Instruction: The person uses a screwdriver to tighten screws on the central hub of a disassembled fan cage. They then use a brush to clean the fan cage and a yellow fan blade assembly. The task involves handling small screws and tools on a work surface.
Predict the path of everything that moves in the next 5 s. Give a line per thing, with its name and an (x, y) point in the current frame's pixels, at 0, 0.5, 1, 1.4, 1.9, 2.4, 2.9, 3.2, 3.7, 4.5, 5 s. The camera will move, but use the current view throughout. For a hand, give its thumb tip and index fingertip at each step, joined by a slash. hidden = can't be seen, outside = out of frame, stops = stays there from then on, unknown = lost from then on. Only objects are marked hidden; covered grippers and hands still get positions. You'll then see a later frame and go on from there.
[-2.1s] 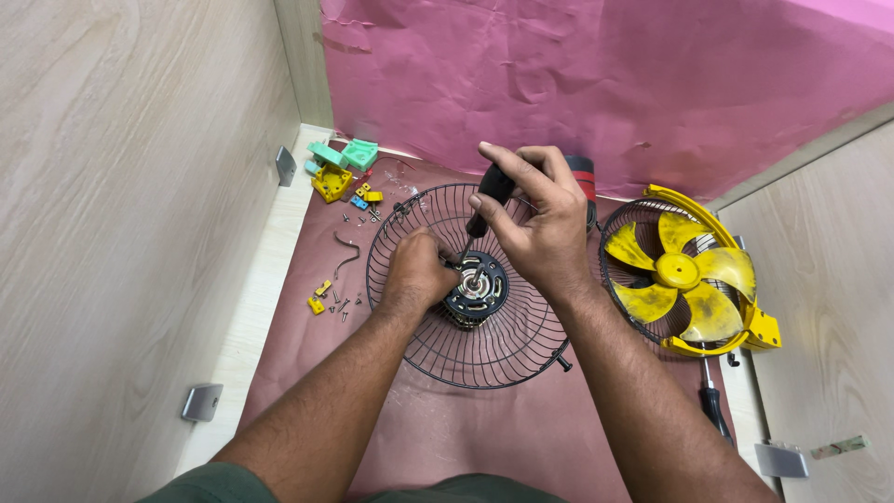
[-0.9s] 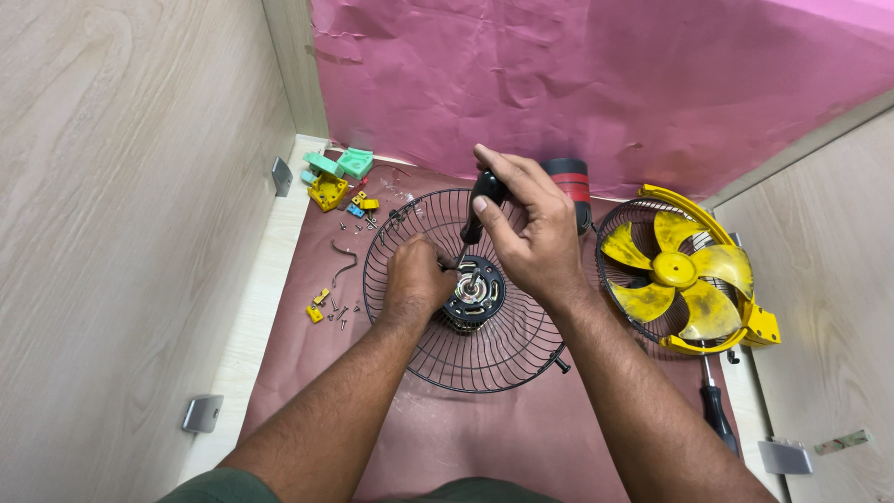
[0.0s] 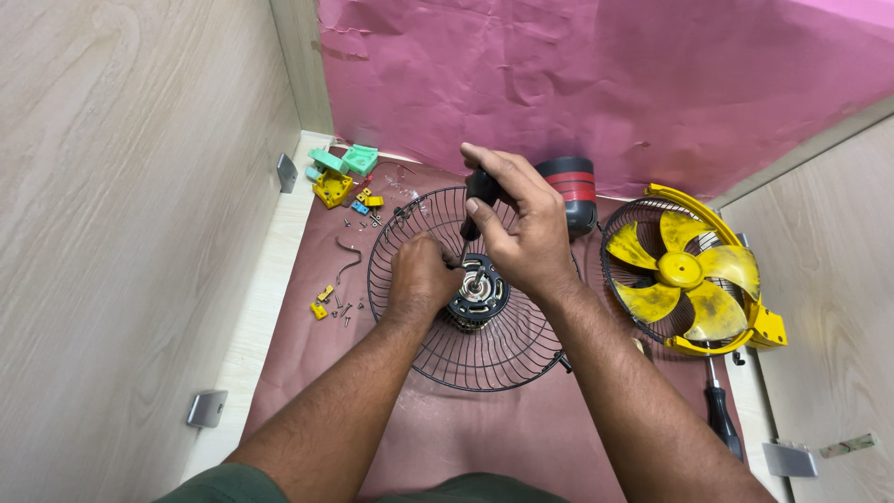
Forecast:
right hand: (470, 205)/(465, 150) (453, 208)/(458, 161) (459, 193)/(474, 147) (453, 199)/(462, 153) (453, 198)/(461, 145) (460, 184)/(471, 144) (471, 190)/(477, 142) (468, 206)/(462, 147) (463, 199)/(445, 138) (458, 211)/(456, 154) (448, 197)/(456, 148)

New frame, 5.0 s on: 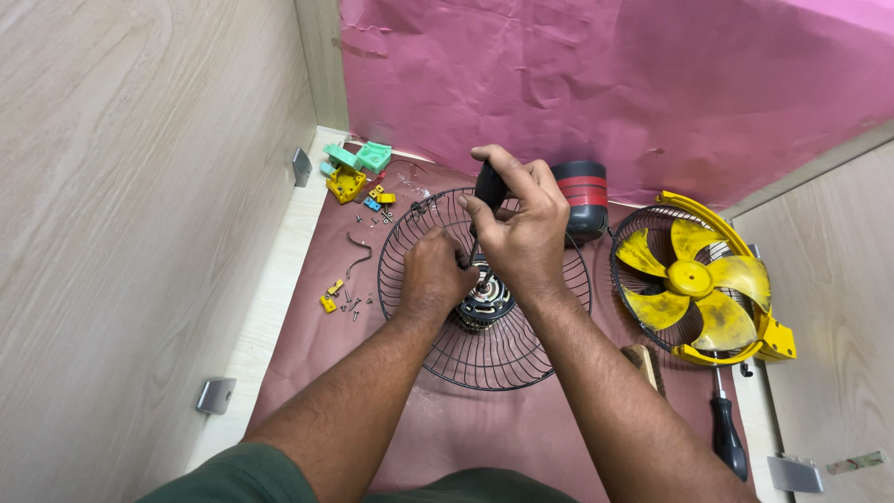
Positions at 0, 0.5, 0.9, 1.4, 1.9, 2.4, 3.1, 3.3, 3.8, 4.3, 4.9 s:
black-handled screwdriver: (487, 198) (473, 209) (477, 205) (482, 191) (493, 194) (492, 208) (498, 207) (506, 205) (502, 211) stops
right hand: (464, 196)/(474, 149) (464, 211)/(453, 160) (463, 204)/(462, 158) (466, 193)/(471, 151) (476, 190)/(489, 151) (489, 207)/(483, 155) (493, 202)/(499, 155) (500, 194)/(513, 151) (501, 209)/(506, 160) (487, 199)/(496, 153) (483, 191)/(509, 146)

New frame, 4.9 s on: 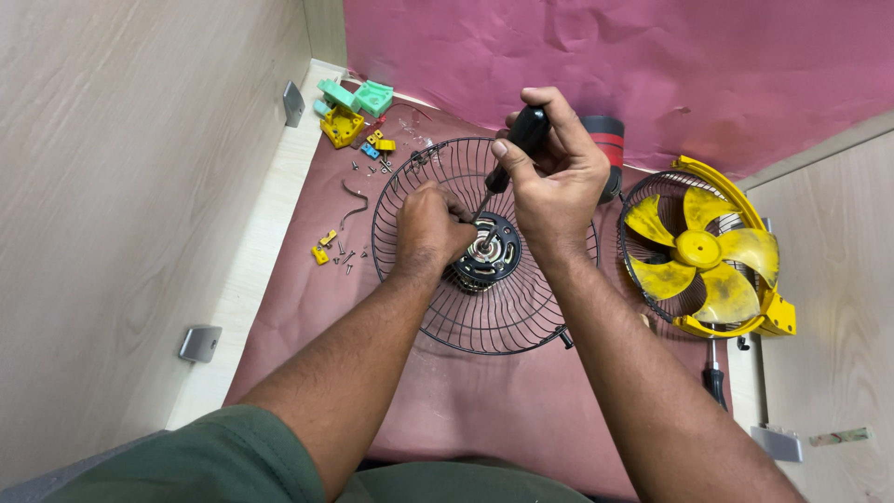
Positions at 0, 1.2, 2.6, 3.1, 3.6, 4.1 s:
black-handled screwdriver: (511, 158) (687, 292) (607, 331) (613, 326) (614, 321) (599, 315)
left hand: (464, 233)/(464, 224) (397, 229)/(410, 207) (519, 296)/(508, 243) (518, 302)/(506, 241) (515, 308)/(503, 239) (505, 312)/(492, 242)
right hand: (495, 141)/(528, 89) (694, 249)/(725, 229) (583, 310)/(605, 262) (586, 310)/(602, 259) (588, 314)/(599, 261) (578, 315)/(604, 268)

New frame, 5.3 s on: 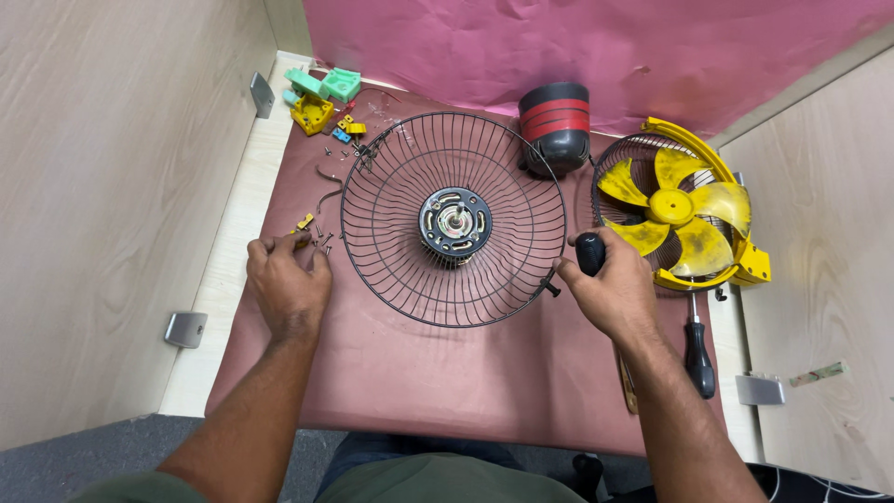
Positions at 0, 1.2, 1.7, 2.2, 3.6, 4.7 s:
black-handled screwdriver: (591, 257) (584, 257) (582, 231) (531, 207) (496, 251) (497, 188)
small metal screw: hidden hidden (320, 188) (436, 197) (420, 209) hidden
left hand: (321, 256)/(302, 243) (335, 250)/(327, 241) (315, 195)/(310, 187) (428, 194)/(432, 185) (411, 207)/(420, 198) (429, 261)/(437, 238)
right hand: (558, 264)/(579, 241) (550, 224)/(555, 226) (554, 215)/(564, 205) (528, 207)/(543, 179) (476, 286)/(488, 244) (481, 199)/(494, 164)

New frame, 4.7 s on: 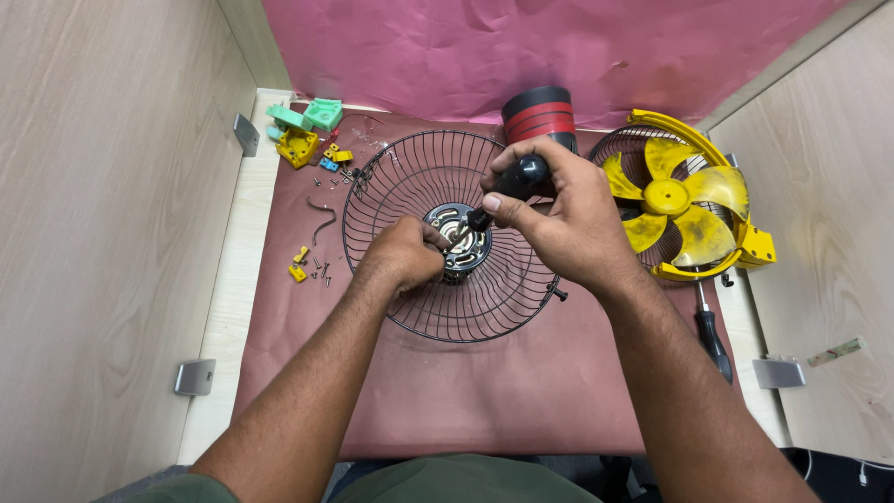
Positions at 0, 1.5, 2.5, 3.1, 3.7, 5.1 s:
black-handled screwdriver: (503, 193) (452, 189) (439, 192) (448, 190) stops
right hand: (489, 205)/(498, 169) (433, 210)/(422, 138) (415, 204)/(404, 145) (433, 196)/(423, 141) (434, 193)/(432, 136) (436, 191)/(439, 137)

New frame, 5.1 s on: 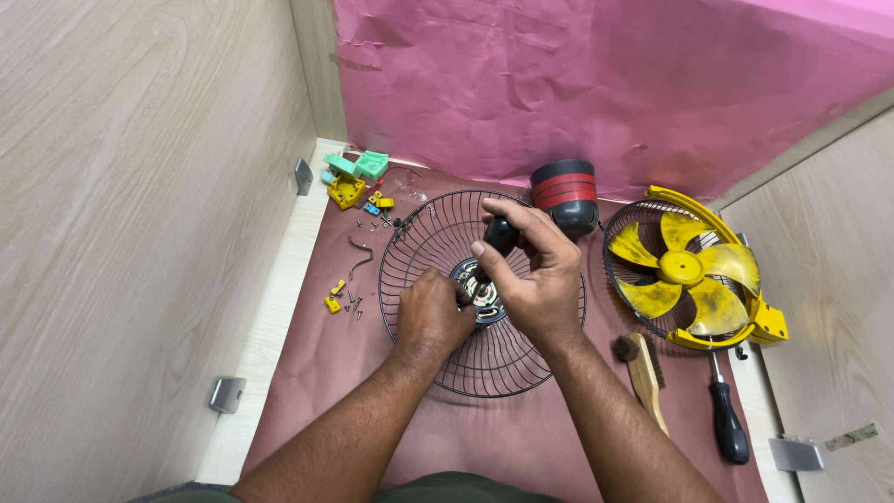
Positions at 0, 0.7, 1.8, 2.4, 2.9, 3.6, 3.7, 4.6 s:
right hand: (478, 249)/(486, 205) (497, 242)/(494, 204) (461, 249)/(463, 207) (482, 238)/(493, 195) (481, 250)/(479, 195) (484, 242)/(488, 182) (485, 242)/(491, 184) (463, 254)/(463, 205)

